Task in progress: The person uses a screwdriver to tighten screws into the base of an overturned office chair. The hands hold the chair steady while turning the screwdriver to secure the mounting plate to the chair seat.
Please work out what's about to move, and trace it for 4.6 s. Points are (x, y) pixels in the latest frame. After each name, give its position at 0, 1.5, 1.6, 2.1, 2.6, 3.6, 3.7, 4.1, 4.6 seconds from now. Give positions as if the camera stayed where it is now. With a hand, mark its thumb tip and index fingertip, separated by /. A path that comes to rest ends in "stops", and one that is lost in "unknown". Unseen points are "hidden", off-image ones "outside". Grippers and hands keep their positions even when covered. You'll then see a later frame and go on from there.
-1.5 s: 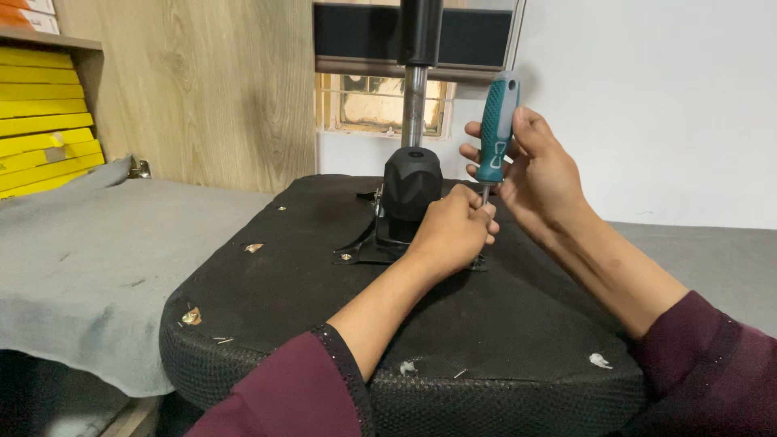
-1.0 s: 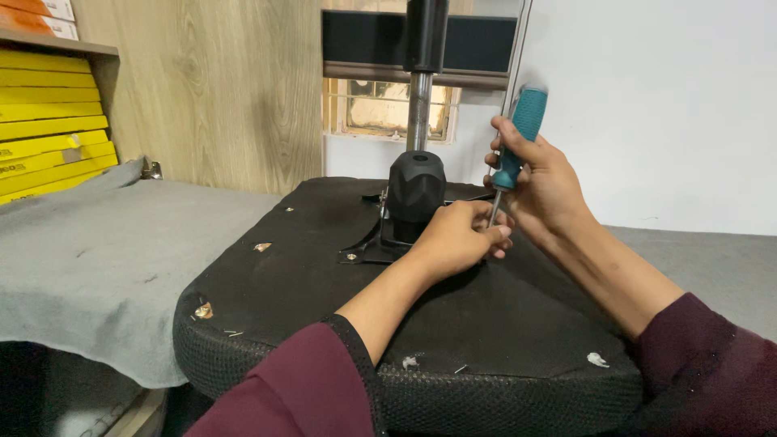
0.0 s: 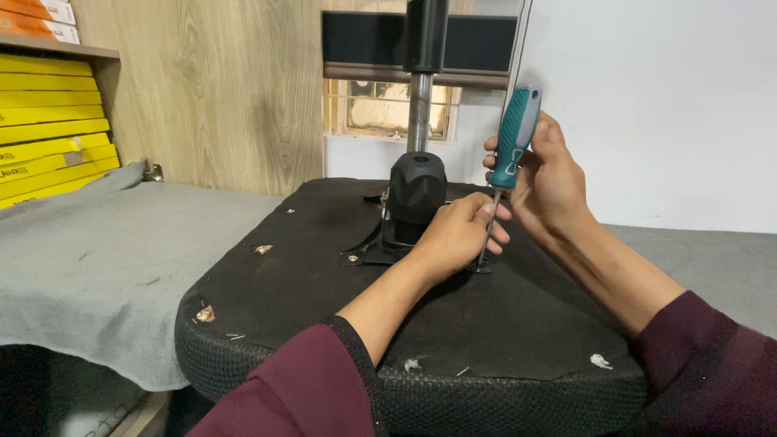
left hand: (493, 203)/(501, 218) (503, 202)/(493, 207) (506, 197)/(496, 204) (500, 199)/(510, 209) (503, 200)/(503, 205) stops
right hand: (551, 113)/(514, 114) (515, 120)/(506, 113) (520, 116)/(513, 110) (530, 116)/(520, 96) (529, 116)/(513, 115) (526, 123)/(509, 117) (529, 122)/(511, 117) (527, 123)/(510, 114) (531, 124)/(515, 125)

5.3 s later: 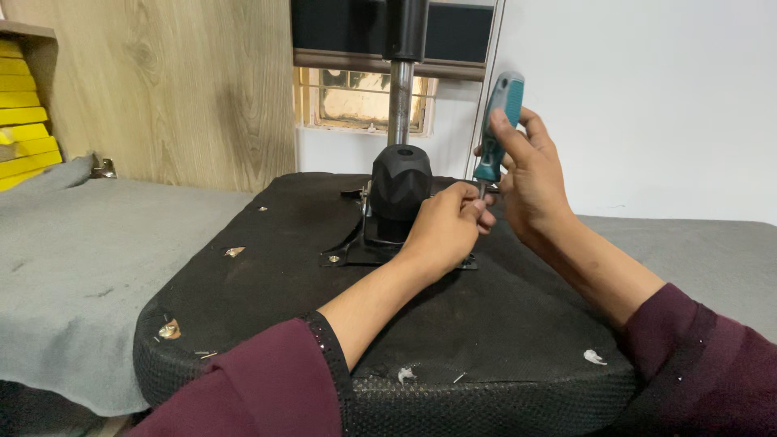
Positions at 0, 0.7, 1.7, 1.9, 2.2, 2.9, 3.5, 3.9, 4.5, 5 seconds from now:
teal and grey screwdriver: (489, 166) (497, 167) (505, 171) (502, 168) (501, 169) (516, 173) (518, 174) (507, 170) (510, 172) (513, 172)
left hand: (479, 200)/(486, 204) (490, 207)/(485, 208) (485, 204)/(490, 197) (488, 211)/(492, 208) (497, 217)/(493, 219) (502, 223)/(487, 212) (496, 217)/(492, 211) (491, 217)/(499, 214) (505, 223)/(482, 218) (499, 226)/(483, 213)
right hand: (504, 115)/(496, 115) (525, 104)/(500, 108) (548, 99)/(518, 95) (560, 100)/(530, 93) (528, 100)/(536, 77) (550, 111)/(561, 82) (549, 103)/(559, 77) (544, 108)/(550, 77) (534, 111)/(526, 94) (520, 115)/(527, 92)

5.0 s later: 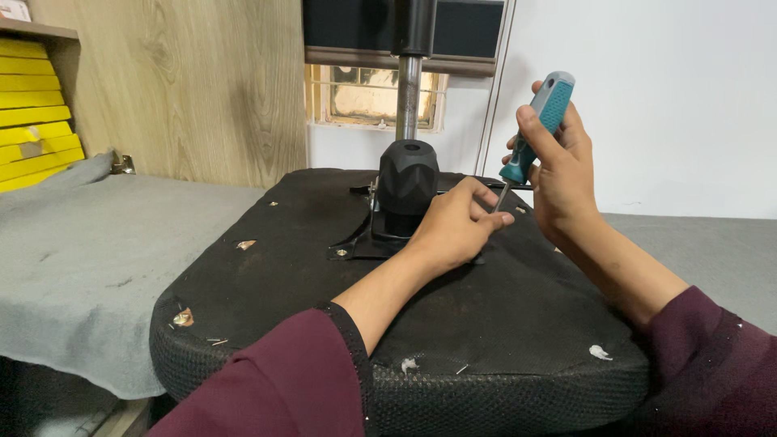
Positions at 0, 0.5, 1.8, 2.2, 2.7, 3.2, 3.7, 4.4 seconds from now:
teal and grey screwdriver: (518, 165) (518, 165) (507, 163) (511, 163) (504, 163) (504, 161) (499, 158) (510, 162)
left hand: (505, 219)/(489, 207) (506, 211)/(496, 216) (494, 207)/(496, 207) (495, 219)/(503, 208) (496, 213)/(499, 216) (495, 203)/(493, 207) (486, 196)/(495, 206) (490, 201)/(494, 209)
right hand: (524, 108)/(532, 85) (527, 105)/(528, 95) (524, 117)/(554, 70) (524, 114)/(529, 93) (502, 125)/(503, 112) (520, 109)/(505, 106) (526, 108)/(508, 102) (529, 104)/(514, 107)

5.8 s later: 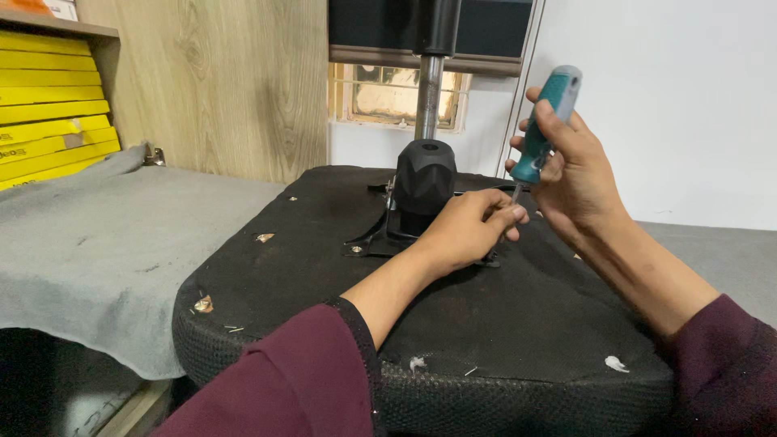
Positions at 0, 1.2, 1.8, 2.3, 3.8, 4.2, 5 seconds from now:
left hand: (518, 209)/(518, 217) (511, 203)/(520, 211) (519, 203)/(505, 211) (510, 195)/(511, 208) (517, 194)/(502, 201) (519, 196)/(508, 210) (403, 132)/(398, 123)
right hand: (554, 103)/(529, 99) (572, 109)/(536, 114) (568, 104)/(523, 111) (562, 108)/(522, 111) (554, 105)/(522, 121) (542, 108)/(518, 110) (579, 97)/(536, 103)

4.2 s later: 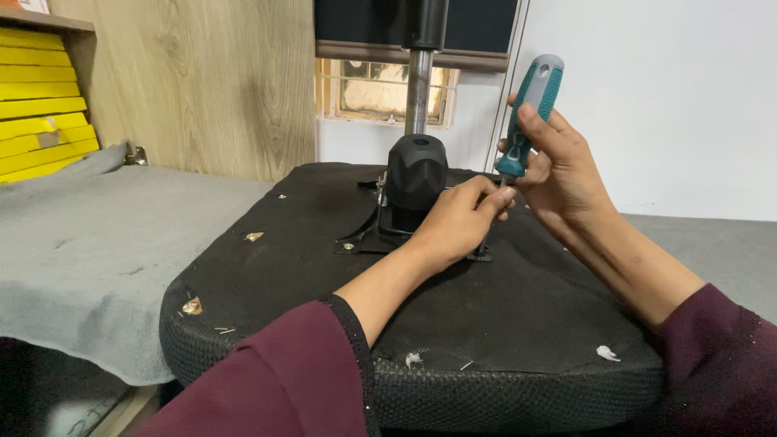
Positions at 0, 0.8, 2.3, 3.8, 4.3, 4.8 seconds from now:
teal and grey screwdriver: (515, 157) (525, 149) (506, 158) (490, 149) (495, 154) (504, 155)
left hand: (510, 192)/(500, 206) (395, 129)/(389, 120) (487, 163)/(493, 134) (478, 97)/(481, 104) (508, 93)/(489, 87) (513, 101)/(491, 77)
right hand: (533, 104)/(509, 106) (569, 93)/(526, 99) (554, 91)/(531, 77) (514, 71)/(498, 63) (509, 76)/(502, 64) (530, 71)/(506, 64)

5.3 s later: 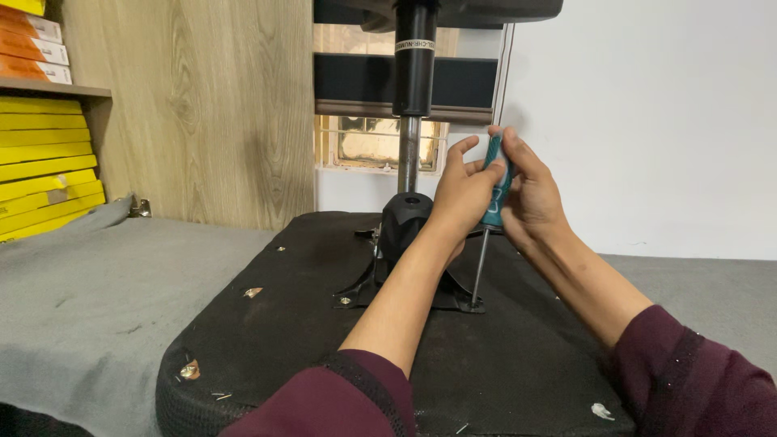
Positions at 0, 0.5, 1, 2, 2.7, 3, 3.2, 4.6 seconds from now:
left hand: (497, 167)/(476, 143) (493, 164)/(479, 145) (475, 158)/(468, 145) (491, 157)/(475, 145) (491, 164)/(494, 166) (489, 180)/(487, 159) (505, 194)/(484, 164) (498, 187)/(477, 168)
right hand: (516, 132)/(492, 134) (520, 136)/(496, 134) (514, 139)/(500, 128) (517, 136)/(498, 129) (487, 138)/(478, 128) (510, 143)/(499, 126) (502, 142)/(503, 118) (511, 143)/(503, 126)

